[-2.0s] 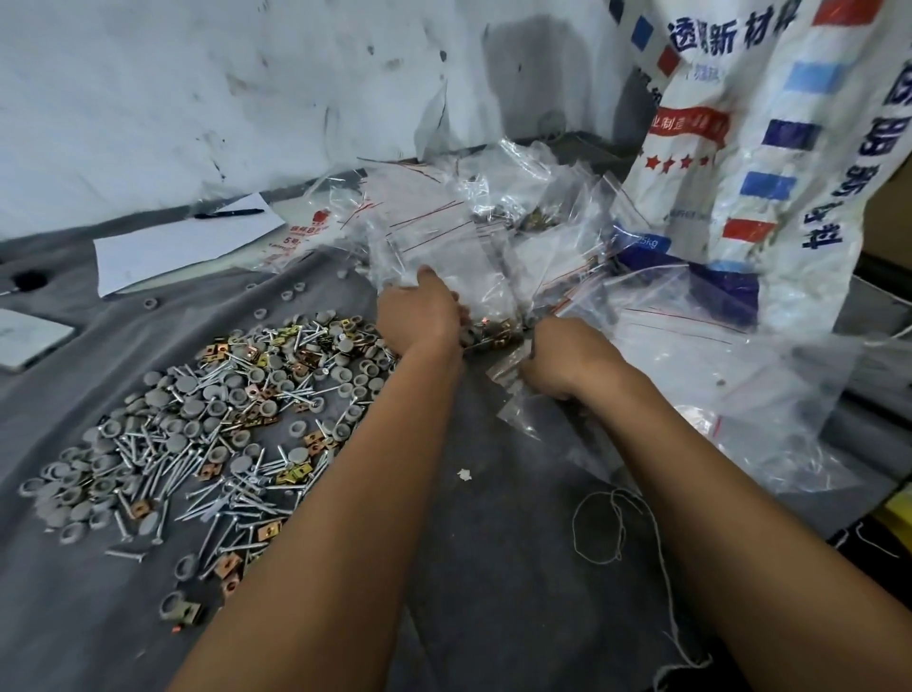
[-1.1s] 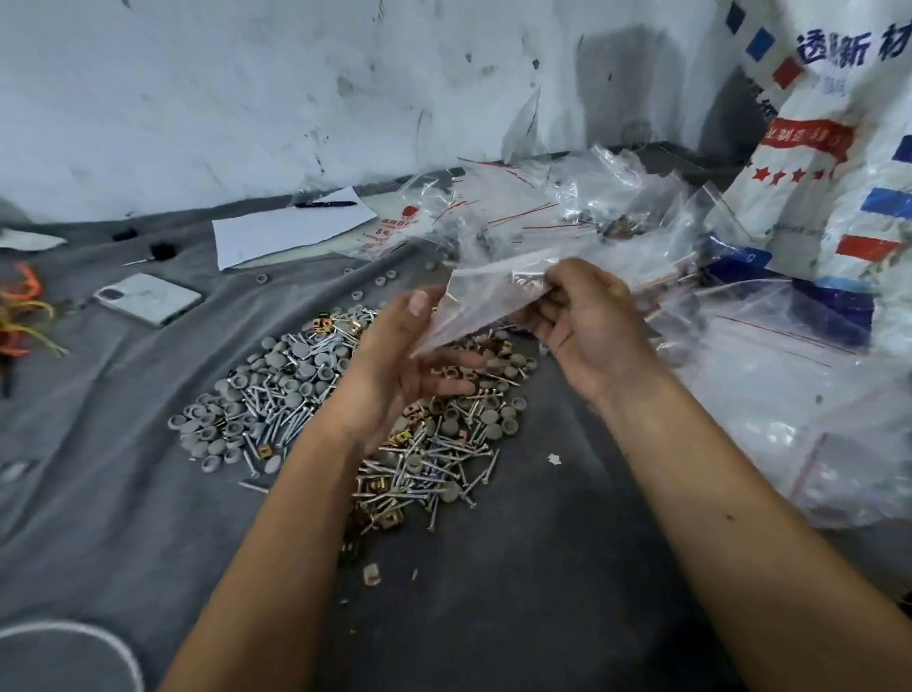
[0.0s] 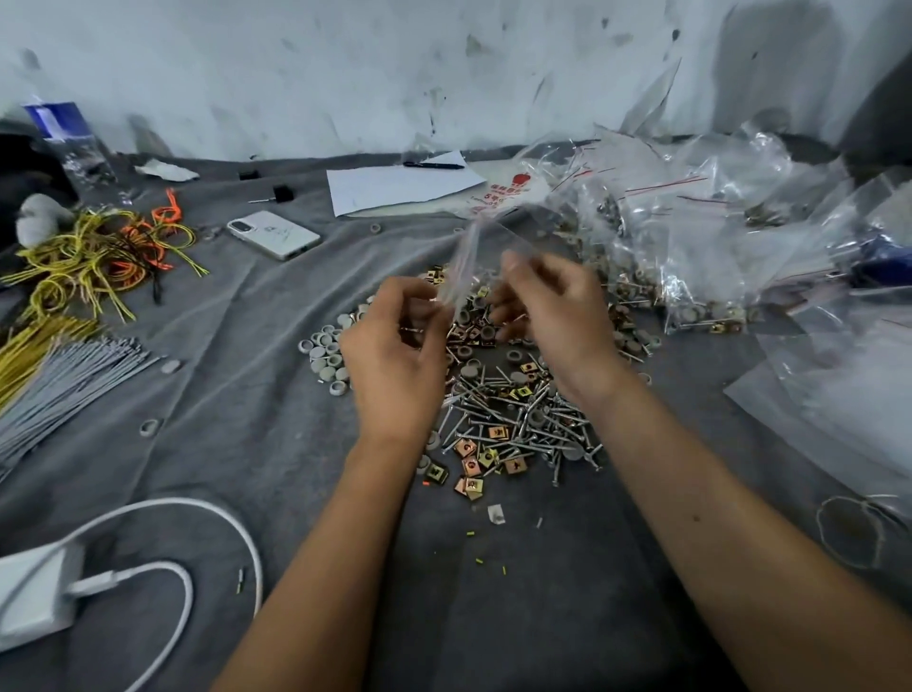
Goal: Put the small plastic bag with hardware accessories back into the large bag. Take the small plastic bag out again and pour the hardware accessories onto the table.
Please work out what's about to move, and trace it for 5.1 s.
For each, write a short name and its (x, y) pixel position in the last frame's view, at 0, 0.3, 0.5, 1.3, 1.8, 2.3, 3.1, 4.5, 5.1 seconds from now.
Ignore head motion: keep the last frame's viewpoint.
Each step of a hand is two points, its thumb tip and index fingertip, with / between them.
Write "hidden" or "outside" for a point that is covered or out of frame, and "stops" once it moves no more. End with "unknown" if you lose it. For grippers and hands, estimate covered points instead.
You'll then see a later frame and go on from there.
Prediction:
small clear zip bag: (477, 257) (478, 282) (478, 289) (446, 304) (442, 315) (455, 318) (479, 330) (455, 311) (473, 326)
left hand: (444, 304)/(435, 293) (468, 321)/(456, 326) (481, 337)/(466, 348) (409, 329)/(407, 331) (431, 331)/(433, 315) (446, 326)/(449, 343) (461, 324)/(469, 324) (440, 318)/(452, 316) (462, 326)/(468, 334)
right hand: (508, 260)/(499, 285) (472, 298)/(469, 320) (486, 311)/(475, 327) (479, 321)/(494, 341) (481, 381)/(487, 368) (489, 339)/(474, 327) (496, 339)/(489, 326) (490, 332)/(477, 321) (492, 342)/(487, 329)

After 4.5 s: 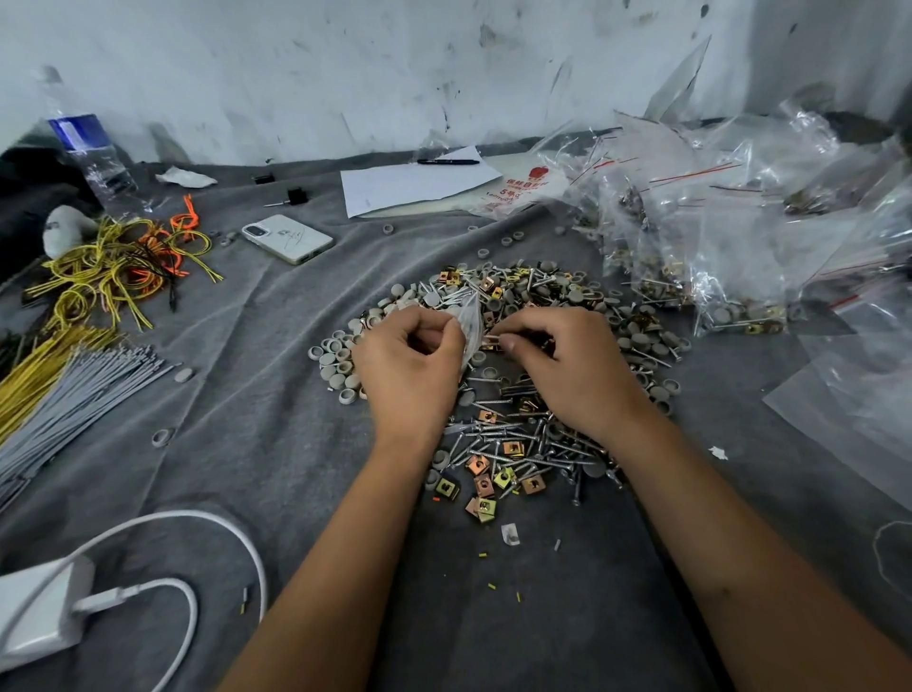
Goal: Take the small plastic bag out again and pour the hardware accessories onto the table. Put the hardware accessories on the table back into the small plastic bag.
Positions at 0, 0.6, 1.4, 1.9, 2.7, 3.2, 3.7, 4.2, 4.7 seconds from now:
small clear zip bag: (466, 317) (485, 332) (487, 330) (490, 329) (463, 323) (464, 323) (467, 322) (471, 326) (489, 330)
gray plastic cap: hidden hidden hidden hidden hidden hidden hidden (519, 337) (500, 327)
left hand: (450, 323)/(462, 322) (473, 332)/(480, 340) (474, 334)/(484, 340) (487, 331)/(492, 339) (439, 321)/(449, 321) (446, 322)/(456, 320) (448, 323)/(458, 325) (455, 326)/(465, 327) (490, 334)/(495, 339)
right hand: (503, 338)/(489, 326) (505, 348)/(500, 334) (514, 317)/(519, 307) (505, 316)/(517, 319) (483, 402)/(490, 387) (496, 365)/(500, 366) (489, 393)/(505, 359) (515, 341)/(515, 338) (501, 330)/(514, 319)

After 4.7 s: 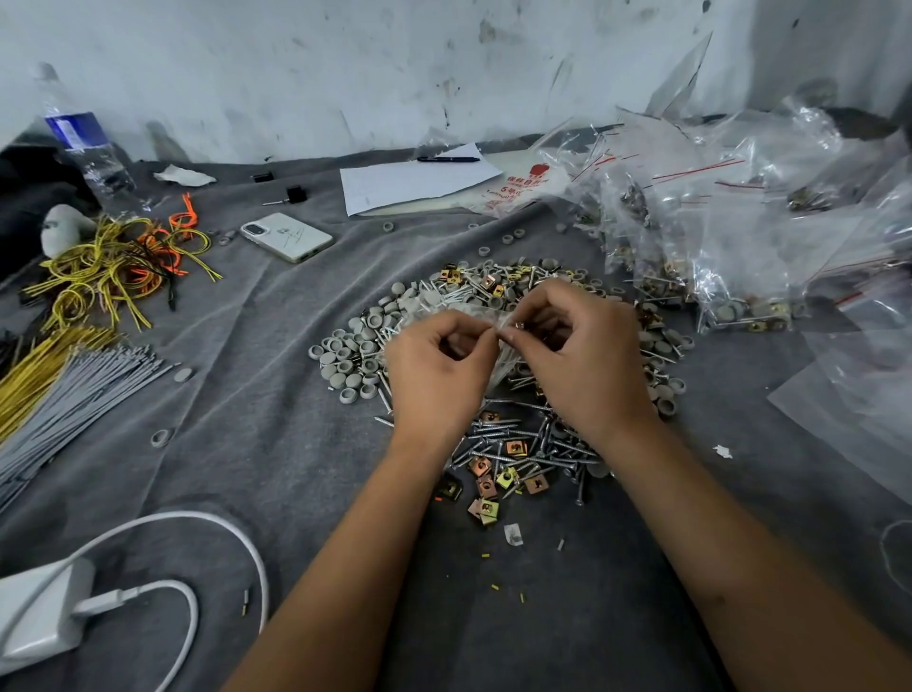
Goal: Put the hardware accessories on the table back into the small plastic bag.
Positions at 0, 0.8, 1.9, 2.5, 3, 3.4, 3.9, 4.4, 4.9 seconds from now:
small clear zip bag: (490, 328) (467, 313) (483, 326) (490, 310) (486, 323) (487, 323) (496, 330) (490, 320) (476, 317)
gray plastic cap: hidden hidden hidden hidden hidden (529, 329) (512, 337) hidden hidden
left hand: (492, 333)/(497, 337) (447, 315)/(455, 317) (471, 325)/(477, 327) (480, 321)/(485, 322) (468, 322)/(474, 323) (468, 321)/(475, 324) (487, 330)/(494, 335) (475, 324)/(482, 328) (456, 322)/(466, 323)
right hand: (503, 328)/(516, 317) (495, 350)/(472, 324) (507, 329)/(502, 311) (493, 350)/(494, 337) (510, 395)/(521, 372) (525, 331)/(529, 329) (517, 340)/(513, 328) (509, 359)/(482, 360) (522, 334)/(513, 322)

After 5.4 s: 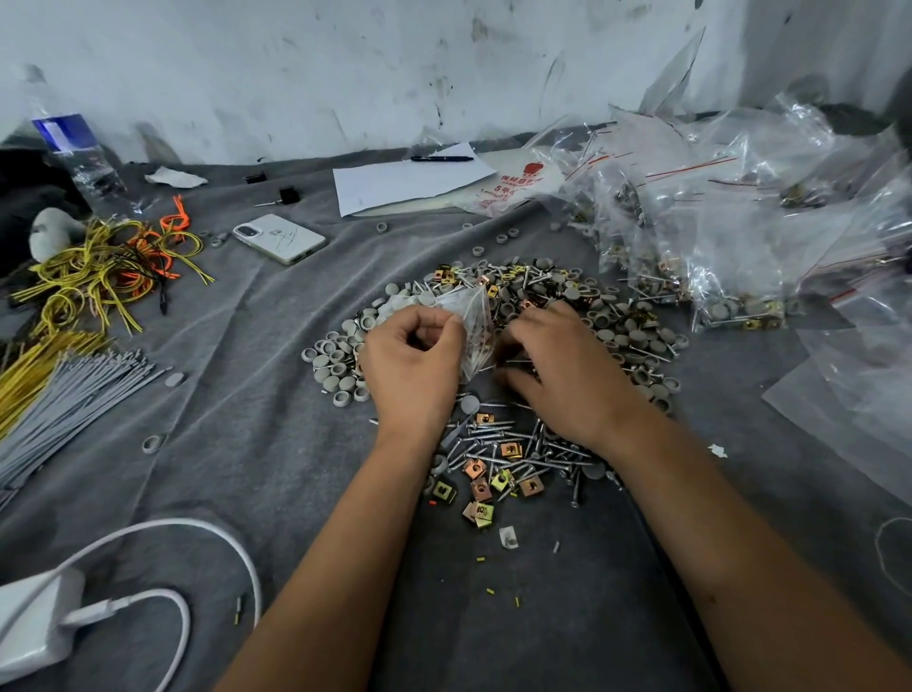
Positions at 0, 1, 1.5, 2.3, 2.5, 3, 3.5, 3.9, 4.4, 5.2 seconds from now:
small clear zip bag: (469, 317) (470, 310) (465, 319) (475, 322) (476, 321) (481, 318) (450, 317) (451, 317) (466, 315) (484, 325)
left hand: (451, 321)/(459, 324) (450, 316)/(458, 319) (439, 318)/(448, 322) (454, 326)/(460, 324) (456, 326)/(462, 326) (469, 326)/(474, 327) (428, 313)/(436, 314) (432, 314)/(437, 315) (455, 321)/(462, 321) (464, 322)/(469, 323)
right hand: (497, 369)/(499, 346) (487, 350)/(466, 344) (516, 319)/(510, 309) (518, 346)/(511, 331) (520, 331)/(510, 319) (500, 349)/(487, 329) (484, 349)/(482, 339) (452, 402)/(465, 393) (488, 330)/(489, 319) (526, 308)/(527, 295)

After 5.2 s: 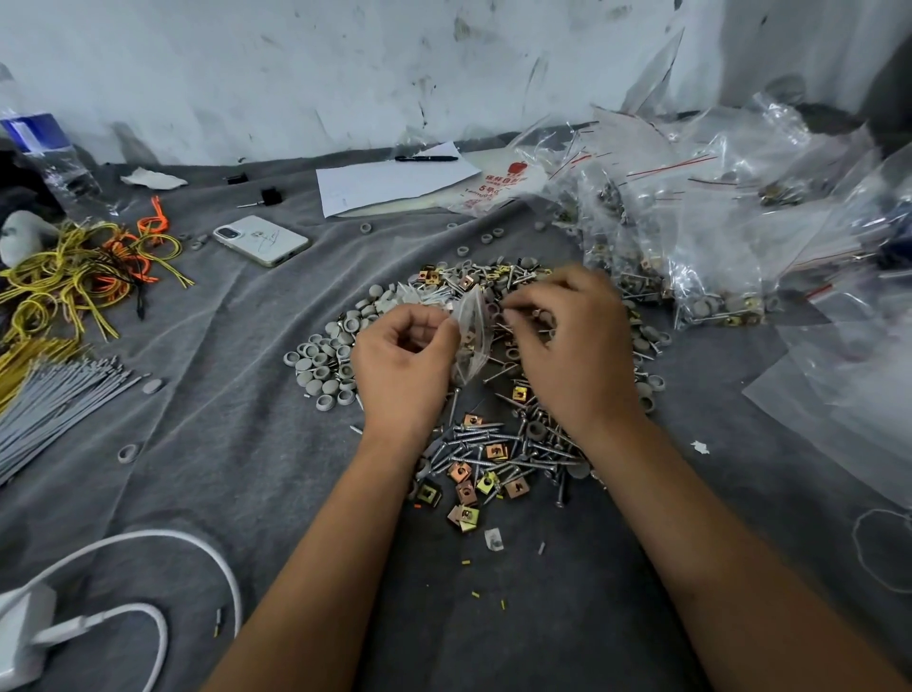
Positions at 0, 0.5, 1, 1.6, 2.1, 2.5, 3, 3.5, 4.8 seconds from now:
right hand: (509, 308)/(510, 295) (516, 345)/(513, 312) (518, 339)/(530, 327) (503, 356)/(509, 335) (485, 352)/(493, 333) (494, 354)/(479, 343) (480, 374)/(503, 363) (494, 334)/(501, 319) (511, 343)/(520, 342)

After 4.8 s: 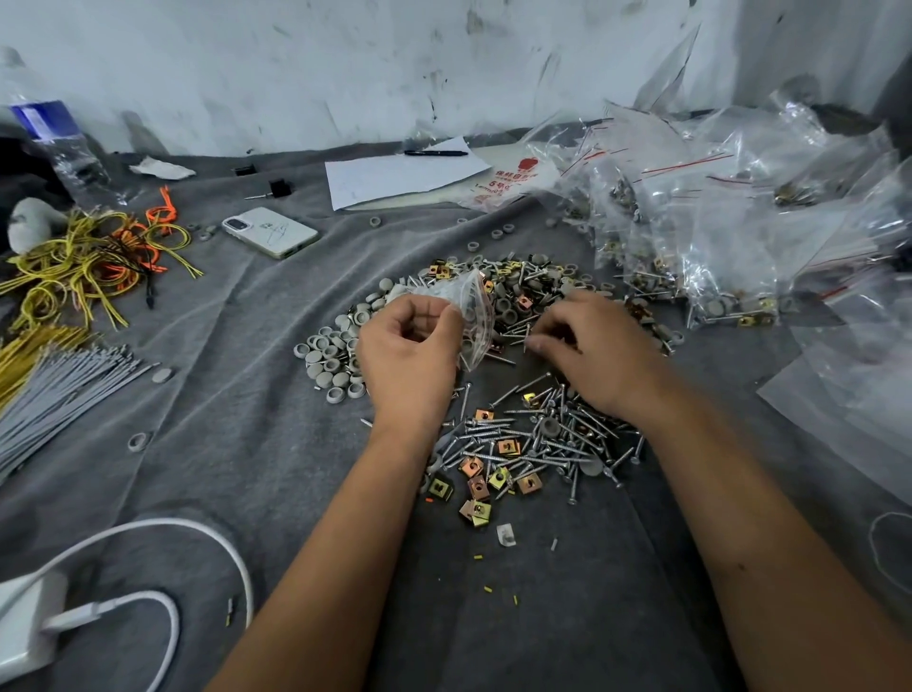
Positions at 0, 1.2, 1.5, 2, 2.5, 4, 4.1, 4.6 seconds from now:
small clear zip bag: (469, 311) (470, 311) (477, 313) (475, 303) (448, 310) (468, 301) (464, 302) (465, 312)
left hand: (449, 313)/(456, 314) (451, 317)/(459, 319) (460, 318)/(465, 321) (479, 327)/(487, 328) (427, 306)/(436, 307) (462, 317)/(469, 322) (453, 315)/(462, 317) (448, 315)/(458, 316)
right hand: (524, 339)/(532, 338) (546, 332)/(555, 327) (519, 308)/(517, 293) (499, 345)/(494, 324) (485, 374)/(480, 351) (489, 350)/(471, 345) (491, 339)/(470, 332) (569, 329)/(574, 318)

